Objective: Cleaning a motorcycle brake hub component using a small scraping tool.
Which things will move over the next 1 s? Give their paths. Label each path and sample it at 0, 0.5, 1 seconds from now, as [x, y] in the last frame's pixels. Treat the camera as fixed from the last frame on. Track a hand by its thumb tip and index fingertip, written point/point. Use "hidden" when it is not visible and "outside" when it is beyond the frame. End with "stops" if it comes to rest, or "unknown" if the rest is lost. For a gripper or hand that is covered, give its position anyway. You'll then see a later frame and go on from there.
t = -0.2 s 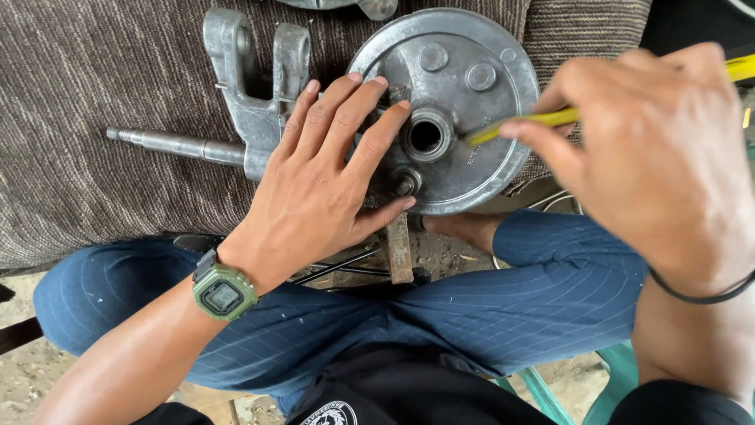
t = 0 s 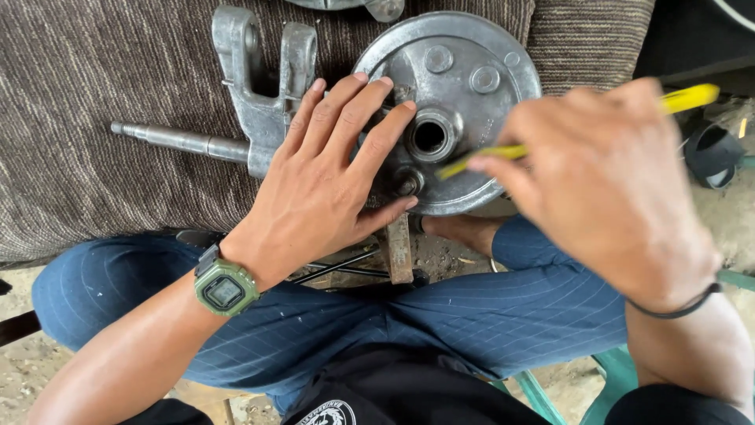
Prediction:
yellow-handled scraping brush: [514, 151] [499, 171] [515, 162]
right hand: [466, 168]/[523, 149] [460, 182]/[512, 159] [470, 176]/[521, 155]

